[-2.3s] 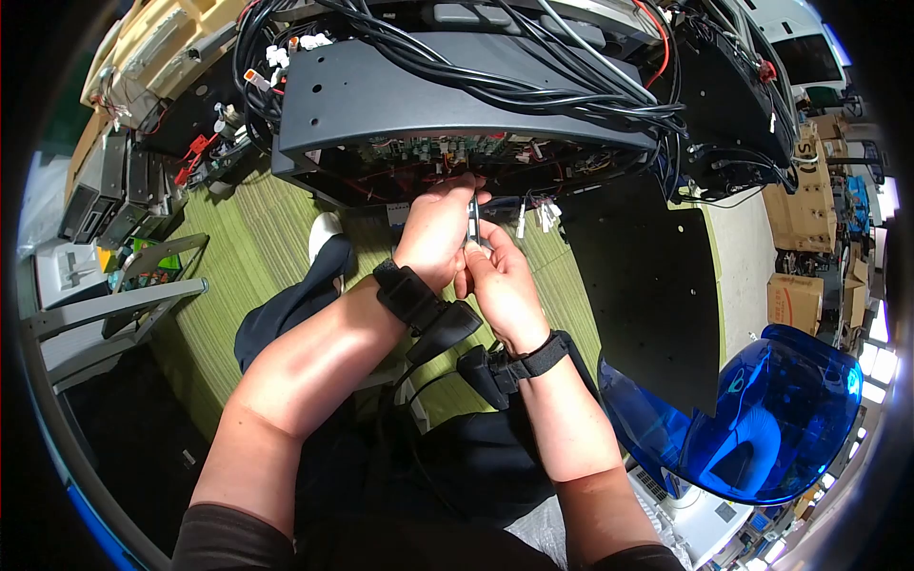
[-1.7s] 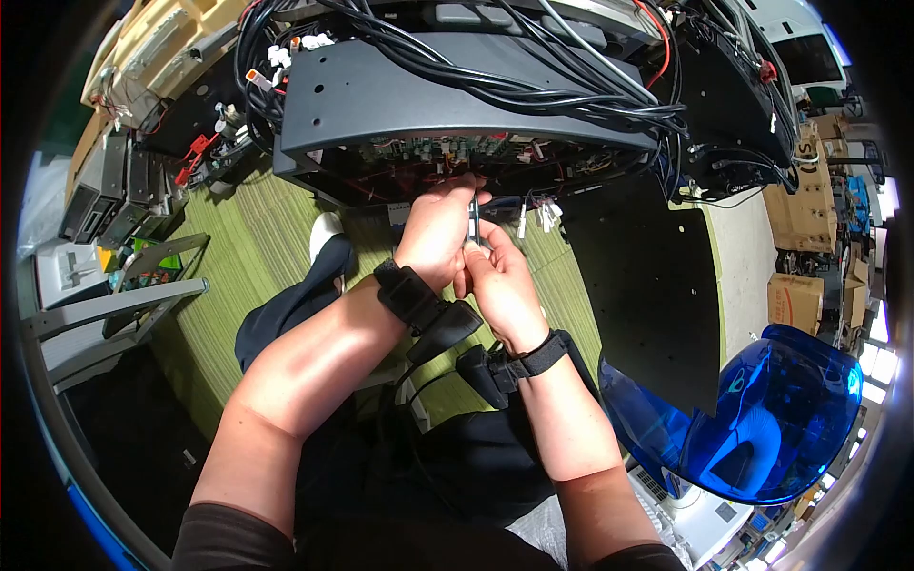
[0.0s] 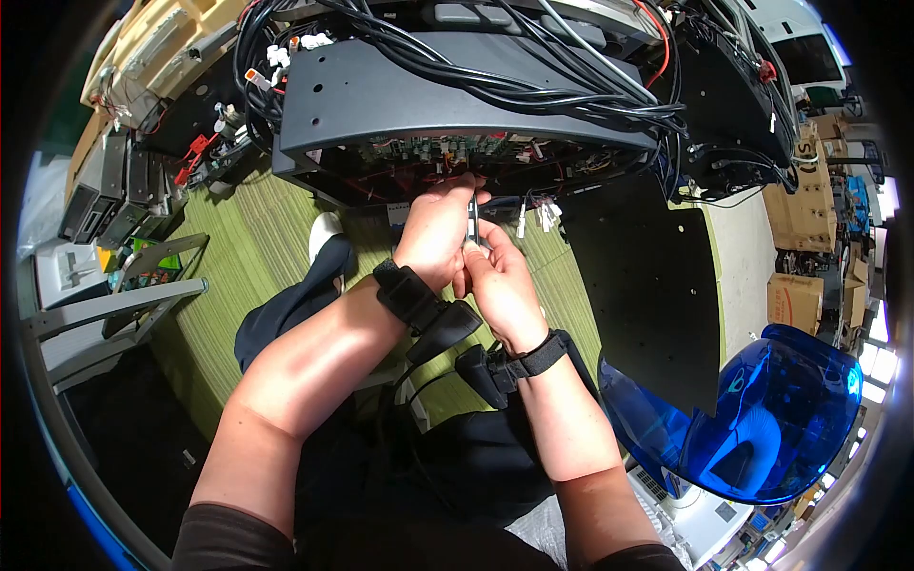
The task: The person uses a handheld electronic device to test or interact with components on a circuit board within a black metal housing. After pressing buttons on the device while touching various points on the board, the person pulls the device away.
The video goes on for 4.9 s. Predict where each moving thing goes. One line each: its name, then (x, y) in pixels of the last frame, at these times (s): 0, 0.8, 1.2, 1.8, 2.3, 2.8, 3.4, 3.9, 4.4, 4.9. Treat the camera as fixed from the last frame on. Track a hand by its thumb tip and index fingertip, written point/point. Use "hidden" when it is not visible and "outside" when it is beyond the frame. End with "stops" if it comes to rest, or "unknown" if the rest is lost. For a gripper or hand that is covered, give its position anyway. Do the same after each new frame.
slim black electronic tester: (474, 223) (474, 223) (474, 223) (474, 222) (473, 221) (470, 230) (423, 229) (415, 236) (403, 239) (402, 228)
left hand: (463, 175)/(478, 193) (465, 176)/(479, 193) (465, 178)/(479, 196) (464, 177)/(478, 190) (468, 179)/(481, 195) (463, 193)/(474, 204) (411, 188)/(424, 201) (404, 193)/(417, 210) (394, 192)/(406, 209) (394, 185)/(408, 199)
right hand: (467, 240)/(459, 227) (467, 240)/(459, 227) (467, 240)/(459, 227) (467, 240)/(457, 227) (469, 240)/(459, 227) (466, 248)/(457, 248) (428, 245)/(415, 248) (409, 257)/(405, 249) (396, 263)/(391, 251) (395, 253)/(390, 241)

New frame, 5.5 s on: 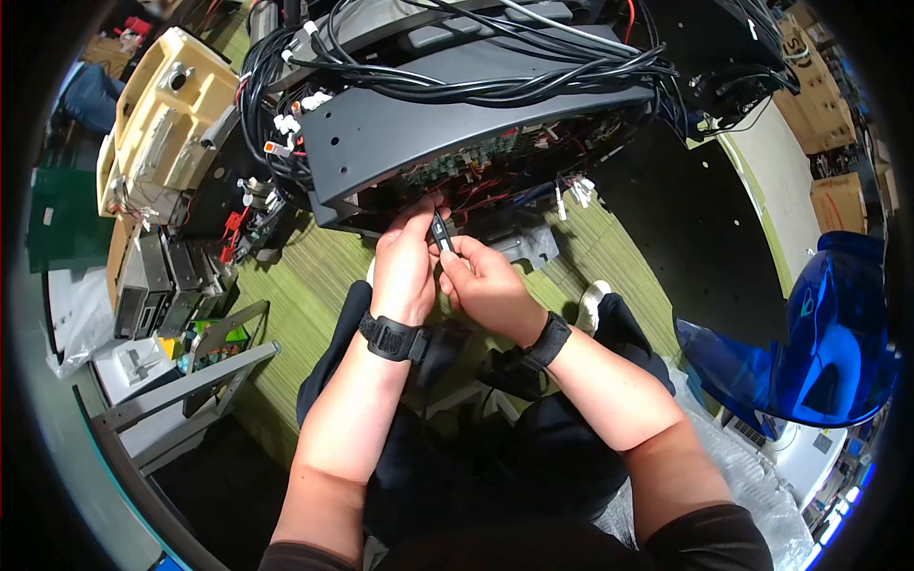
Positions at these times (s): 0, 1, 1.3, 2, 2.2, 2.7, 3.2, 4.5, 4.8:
right hand: (443, 255)/(431, 255) (448, 256)/(437, 253) (450, 254)/(439, 255) (451, 277)/(427, 259) (456, 281)/(424, 254) (452, 277)/(425, 255) (451, 270)/(429, 254) (469, 268)/(457, 230) (474, 269)/(457, 236)

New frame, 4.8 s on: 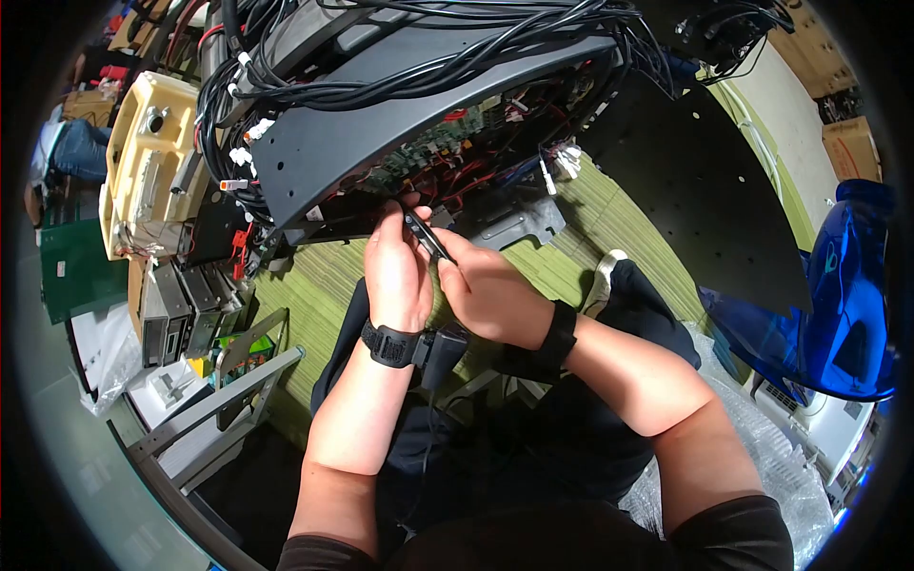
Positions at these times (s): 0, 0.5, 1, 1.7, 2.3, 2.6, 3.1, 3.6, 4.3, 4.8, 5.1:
slim black electronic tester: (424, 236) (419, 235) (414, 239) (417, 235) (414, 238) (414, 239) (414, 239) (413, 240) (407, 238) stops
right hand: (446, 265)/(427, 232) (443, 264)/(418, 244) (430, 270)/(404, 259) (439, 259)/(417, 242) (436, 257)/(415, 240) (431, 259)/(416, 241) (432, 261)/(417, 242) (428, 268)/(416, 243) stops

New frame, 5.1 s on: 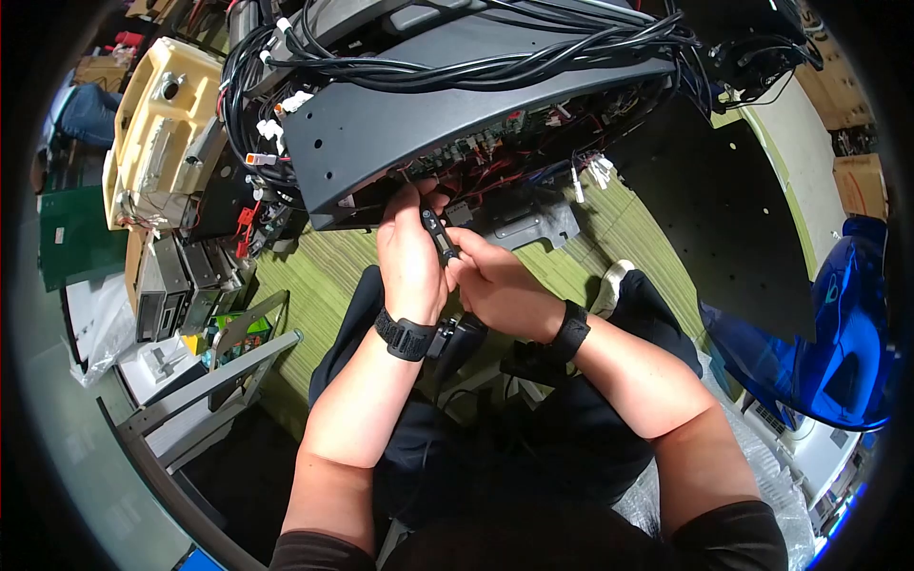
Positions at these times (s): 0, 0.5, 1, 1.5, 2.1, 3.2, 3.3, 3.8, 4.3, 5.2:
right hand: (457, 263)/(441, 236) (453, 269)/(437, 246) (466, 265)/(448, 242) (465, 264)/(448, 234) (462, 262)/(445, 230) (454, 268)/(440, 234) (454, 267)/(440, 234) (455, 264)/(443, 233) (455, 264)/(442, 234) (459, 275)/(448, 256)

